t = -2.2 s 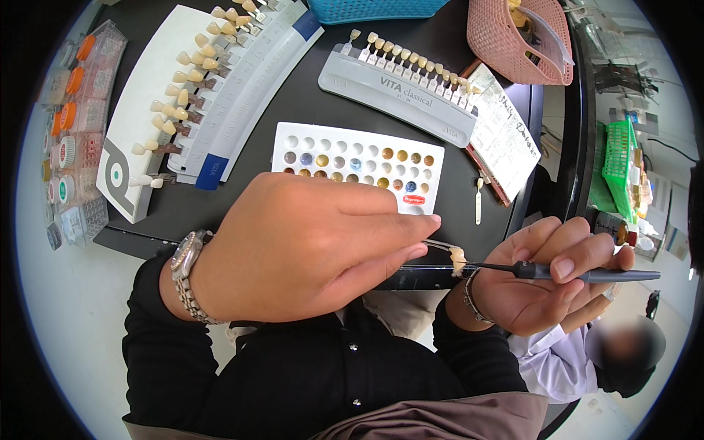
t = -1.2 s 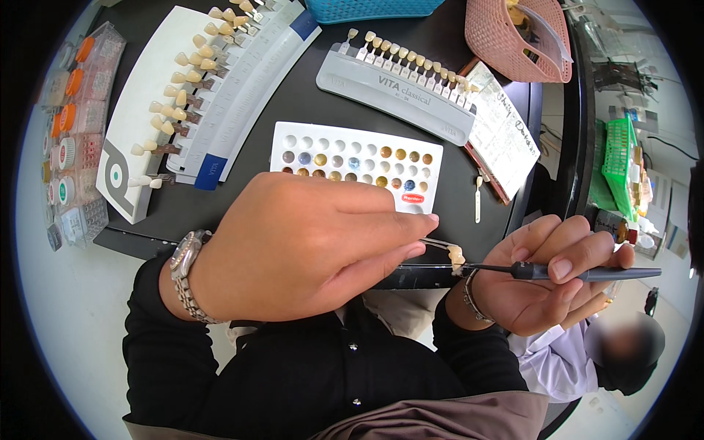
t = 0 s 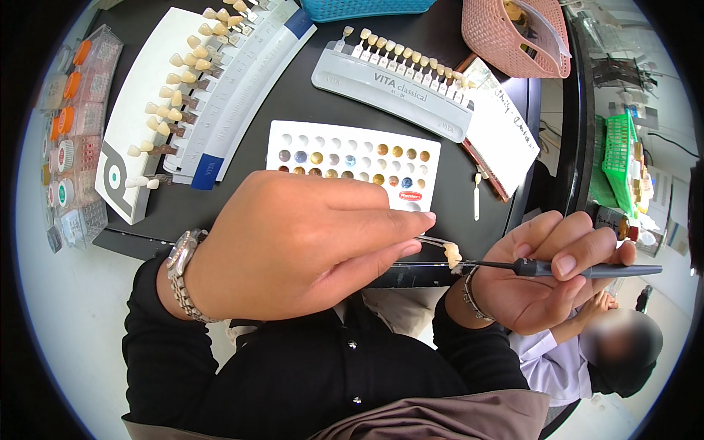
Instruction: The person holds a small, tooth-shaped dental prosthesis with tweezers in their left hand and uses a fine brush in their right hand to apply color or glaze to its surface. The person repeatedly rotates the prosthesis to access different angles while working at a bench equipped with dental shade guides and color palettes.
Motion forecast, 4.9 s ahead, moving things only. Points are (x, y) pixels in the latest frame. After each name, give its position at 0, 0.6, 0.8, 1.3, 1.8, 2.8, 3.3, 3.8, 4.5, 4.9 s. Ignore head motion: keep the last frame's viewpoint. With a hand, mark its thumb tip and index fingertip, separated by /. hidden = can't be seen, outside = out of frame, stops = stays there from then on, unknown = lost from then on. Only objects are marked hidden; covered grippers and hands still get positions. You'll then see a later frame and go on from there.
right hand: (594, 295)/(644, 237) (589, 292)/(639, 230) (576, 284)/(631, 235) (573, 283)/(630, 234) (578, 286)/(635, 230) (573, 288)/(629, 236) (580, 293)/(638, 239) (573, 281)/(630, 232) (574, 290)/(631, 239) (574, 289)/(634, 239)

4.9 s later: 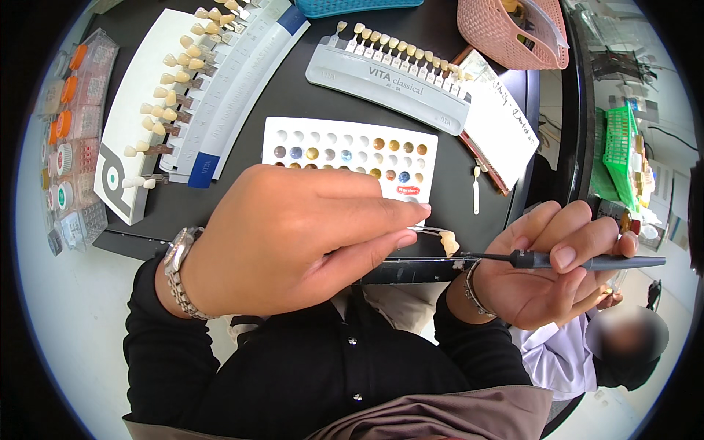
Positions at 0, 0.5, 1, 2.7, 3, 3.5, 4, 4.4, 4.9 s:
small ivory dental prosthesis: (449, 243) (449, 246) (449, 247) (455, 237) (456, 238) (455, 179) (403, 90) (416, 107) (453, 172)
metal tweezers: (421, 230) (422, 232) (422, 232) (425, 234) (426, 234) (428, 185) (388, 113) (392, 128) (429, 186)
fine brush with dark handle: (540, 260) (541, 254) (542, 250) (552, 256) (547, 259) (555, 193) (479, 156) (476, 152) (565, 220)
left hand: (388, 235)/(419, 209) (390, 239)/(419, 212) (389, 239)/(416, 212) (398, 248)/(415, 236) (400, 249)/(416, 234) (407, 207)/(419, 198) (368, 127)/(389, 159) (368, 140)/(395, 162) (415, 198)/(402, 222)
right hand: (574, 283)/(634, 232) (575, 278)/(630, 225) (578, 274)/(630, 217) (595, 275)/(635, 219) (583, 283)/(632, 233) (582, 204)/(617, 176) (450, 165)/(491, 132) (446, 161)/(485, 130) (606, 241)/(633, 201)

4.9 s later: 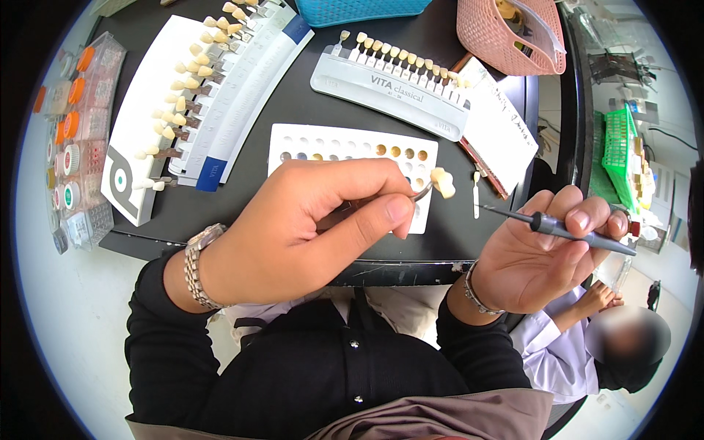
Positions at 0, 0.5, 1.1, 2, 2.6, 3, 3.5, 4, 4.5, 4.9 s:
small ivory dental prosthesis: (442, 181) (448, 202) (452, 205) (446, 175) (444, 184) (444, 185) (449, 197) (447, 202) stops
metal tweezers: (419, 195) (420, 208) (423, 209) (419, 181) (414, 190) (416, 193) (422, 201) (418, 205) stops
fine brush with dark handle: (554, 228) (541, 238) (546, 235) (505, 163) (511, 168) (529, 183) (543, 238) (538, 238) stops
left hand: (405, 207)/(394, 229) (400, 219)/(390, 224) (394, 219)/(393, 221) (395, 192)/(398, 189) (392, 200)/(393, 199) (394, 204)/(393, 201) (396, 212)/(393, 206) (393, 218)/(389, 208) stops
right hand: (594, 249)/(624, 209) (577, 264)/(623, 227) (576, 256)/(621, 230) (472, 167)/(496, 144) (479, 170)/(508, 147) (530, 183)/(564, 166) (584, 267)/(612, 237) (567, 261)/(607, 241) (561, 259)/(606, 246) (556, 259)/(603, 246)

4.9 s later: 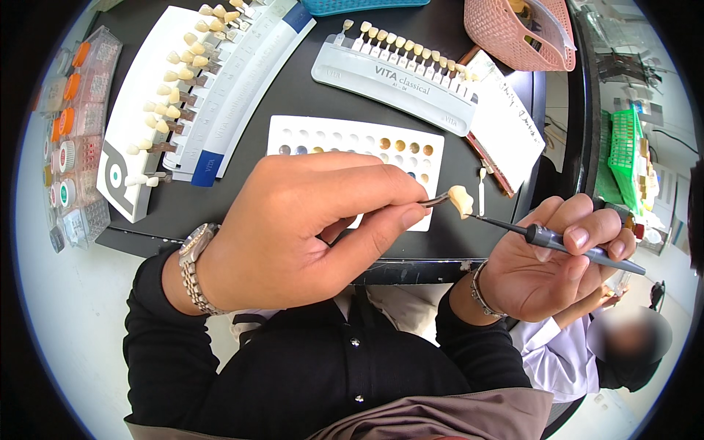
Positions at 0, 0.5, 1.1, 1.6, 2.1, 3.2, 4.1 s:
small ivory dental prosthesis: (461, 200) (461, 203) (461, 205) (454, 195) (451, 183) (455, 192) (453, 208)
metal tweezers: (429, 202) (428, 203) (428, 204) (421, 195) (420, 185) (427, 196) (423, 204)
fine brush with dark handle: (552, 239) (551, 238) (552, 241) (567, 203) (520, 167) (561, 220) (556, 225)
left hand: (397, 214)/(395, 206) (399, 214)/(401, 201) (396, 210)/(404, 198) (395, 203)/(396, 192) (393, 198)/(391, 187) (399, 207)/(402, 199) (389, 208)/(403, 196)
right hand: (571, 258)/(616, 246) (575, 257)/(617, 247) (574, 261)/(616, 248) (589, 213)/(615, 198) (490, 158)/(526, 146) (602, 238)/(616, 194) (601, 245)/(612, 200)

